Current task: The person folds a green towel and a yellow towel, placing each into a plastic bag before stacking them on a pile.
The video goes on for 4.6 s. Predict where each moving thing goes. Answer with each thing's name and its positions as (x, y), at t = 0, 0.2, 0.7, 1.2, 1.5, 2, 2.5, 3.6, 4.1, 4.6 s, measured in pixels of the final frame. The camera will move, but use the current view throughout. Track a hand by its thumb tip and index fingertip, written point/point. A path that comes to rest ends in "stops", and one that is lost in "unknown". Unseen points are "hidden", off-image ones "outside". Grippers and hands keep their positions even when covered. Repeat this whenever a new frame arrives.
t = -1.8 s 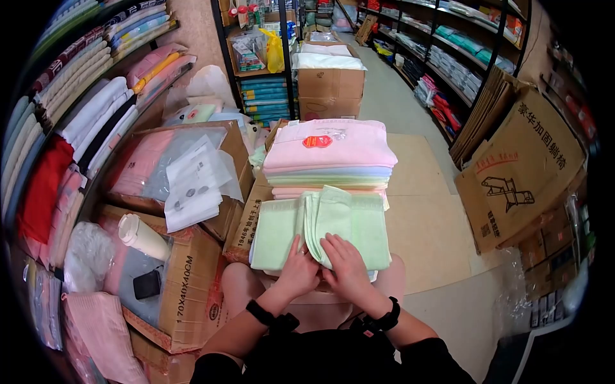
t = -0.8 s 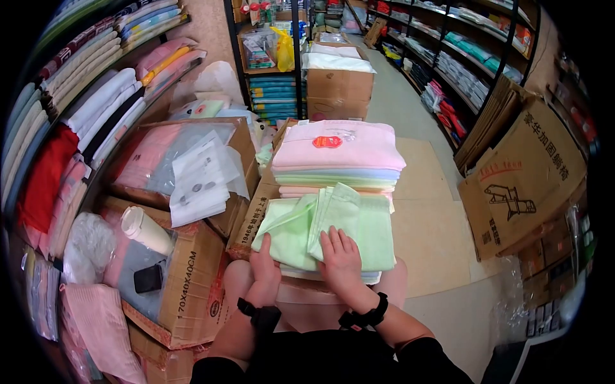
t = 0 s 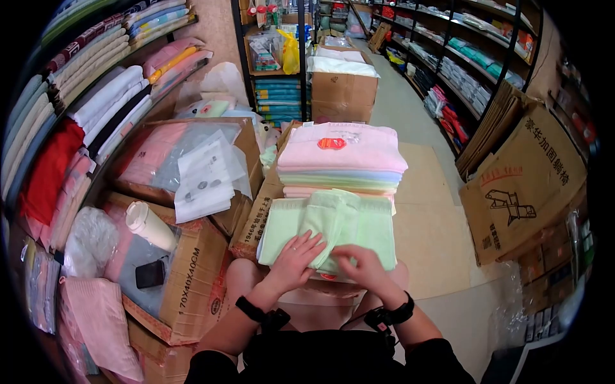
light green towel: (332, 227) (329, 230) (326, 232) (332, 235) (339, 243) (342, 239) (338, 241) (342, 247) stops
left hand: (317, 266)/(324, 243) (322, 267)/(329, 242) (309, 258)/(292, 249) (303, 250)/(316, 250) (301, 233)/(307, 229) (316, 238)/(318, 233) (320, 251)/(322, 246) (313, 238)/(314, 236) (307, 247)/(309, 253) (310, 237)/(309, 251)
right hand: (336, 265)/(332, 251) (343, 222)/(349, 208) (338, 207)/(344, 196) (337, 210)/(344, 191) (354, 219)/(361, 208) (363, 230)/(380, 203) (342, 219)/(338, 206) (367, 240)/(356, 223) (329, 242)/(320, 225) (341, 249)/(330, 233)

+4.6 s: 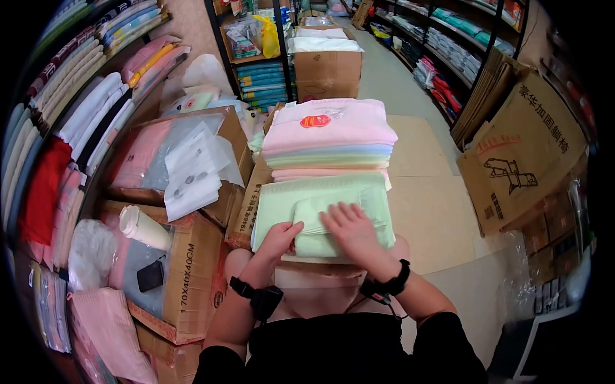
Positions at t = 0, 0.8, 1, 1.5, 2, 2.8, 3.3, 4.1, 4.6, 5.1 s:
light green towel: (334, 227) (346, 225) (348, 226) (347, 217) (341, 213) (336, 214) (340, 207) stops
frosted plastic bag: (211, 159) (211, 159) (211, 159) (211, 159) (211, 159) (211, 159) (205, 164) (267, 239) (288, 270) (311, 279)
left hand: (301, 220)/(302, 235) (310, 233)/(309, 218) (310, 224)/(314, 210) (306, 208)/(308, 195) (311, 197)/(313, 199) (323, 223)/(316, 200) (226, 184)/(222, 184) (293, 228)/(292, 228) (316, 246)/(311, 253) (293, 261)/(285, 270)
right hand: (334, 230)/(321, 215) (378, 212)/(380, 199) (384, 209)/(381, 199) (389, 192)/(388, 182) (372, 188)/(380, 177) (347, 216)/(350, 197) (365, 230)/(366, 214) (318, 251)/(314, 239) (308, 267)/(313, 266) (333, 252)/(331, 264)

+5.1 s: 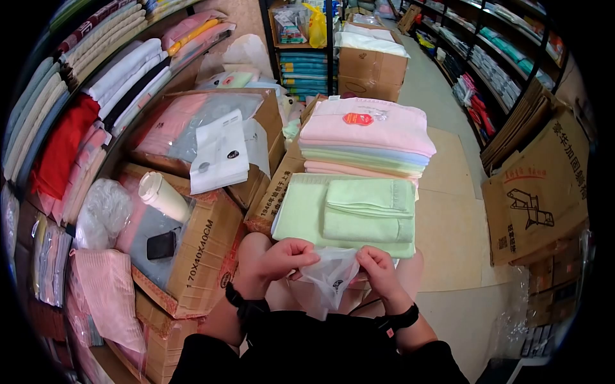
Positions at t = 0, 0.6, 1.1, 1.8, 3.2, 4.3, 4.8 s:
light green towel: (368, 209) (368, 209) (368, 209) (368, 209) (361, 215) (385, 194) (393, 238)
frosted plastic bag: (327, 276) (359, 255) (330, 247) (324, 246) (282, 227) (302, 195) (319, 203)
left hand: (316, 256)/(306, 264) (308, 257)/(301, 255) (300, 239)/(292, 238) (358, 287)/(356, 283) (271, 253)/(268, 249) (294, 215)/(289, 214) (349, 220)/(349, 216)
right hand: (357, 254)/(352, 266) (373, 253)/(373, 255) (364, 258)/(369, 260) (326, 252)/(325, 234) (362, 212)/(360, 183) (385, 192)/(378, 173) (402, 256)/(394, 211)

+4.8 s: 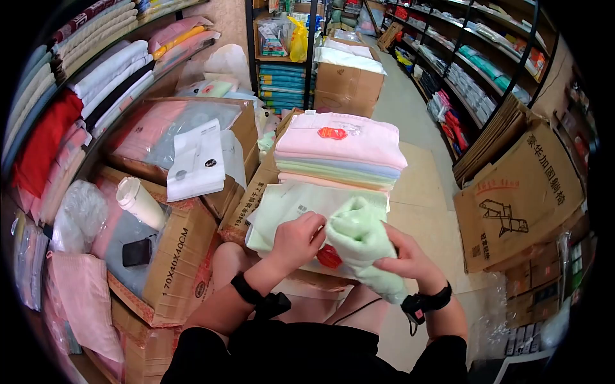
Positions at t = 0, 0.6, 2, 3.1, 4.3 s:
light green towel: (365, 245) (345, 246) (331, 250) (340, 252) (327, 225)
frosted plastic bag: (293, 213) (295, 212) (286, 220) (306, 221) (306, 213)
left hand: (323, 229)/(323, 225) (313, 230)/(315, 225) (308, 247)/(306, 247) (308, 256)/(302, 255) (320, 256)/(316, 255)
right hand: (375, 261)/(366, 220) (347, 262)/(337, 228) (329, 265)/(329, 241) (341, 242)/(344, 220) (328, 243)/(343, 194)

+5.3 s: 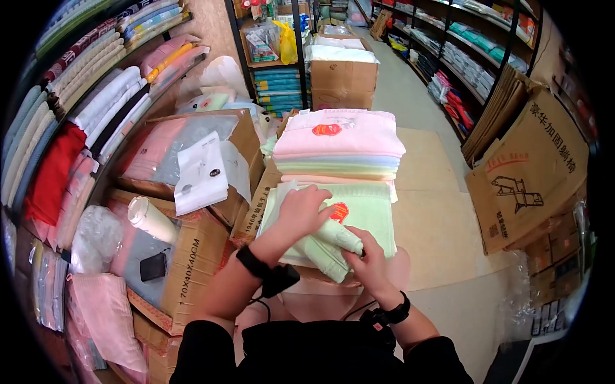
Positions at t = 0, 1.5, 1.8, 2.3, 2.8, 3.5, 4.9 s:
light green towel: (325, 240) (347, 208) (342, 209) (332, 214) (338, 200) (351, 204) (352, 210)
frosted plastic bag: (298, 216) (340, 196) (328, 201) (321, 193) (327, 182) (340, 191) (341, 203)
frosted plastic bag: (236, 170) (236, 170) (236, 170) (236, 170) (236, 170) (236, 170) (206, 120)
left hand: (332, 207)/(327, 196) (327, 233)/(330, 246) (342, 261)/(342, 271) (344, 219)/(343, 213) (373, 241)/(377, 234) (345, 250)/(342, 247) (170, 147)/(184, 135)
right hand: (344, 251)/(347, 227) (375, 226)/(374, 214) (376, 227)/(375, 215) (354, 252)/(358, 222) (349, 238)/(354, 221) (379, 228)/(378, 215) (380, 232)/(379, 218)

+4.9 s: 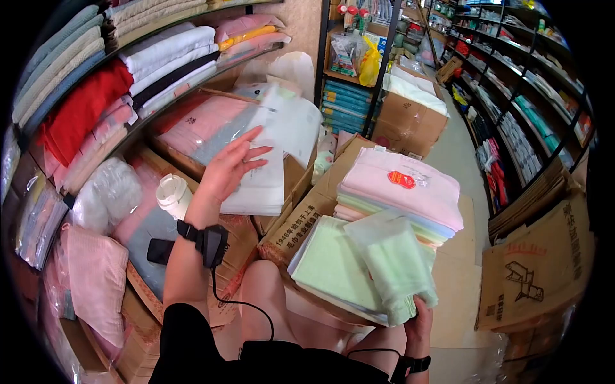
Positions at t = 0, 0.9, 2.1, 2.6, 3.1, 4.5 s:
light green towel: (398, 267) (395, 263) (392, 270) (394, 272) (395, 273) (370, 282)
frosted plastic bag: (390, 256) (391, 248) (391, 261) (394, 270) (395, 273) (370, 282)
left hand: (245, 144)/(262, 133) (381, 306)/(372, 305) (396, 289)/(392, 286) (372, 304)/(360, 300) (380, 318)/(375, 316) (348, 255)/(348, 251)
right hand: (416, 296)/(418, 282) (411, 294)/(413, 282) (389, 303)/(404, 286) (402, 299)/(404, 289) (397, 299)/(403, 287) (409, 289)/(405, 283)

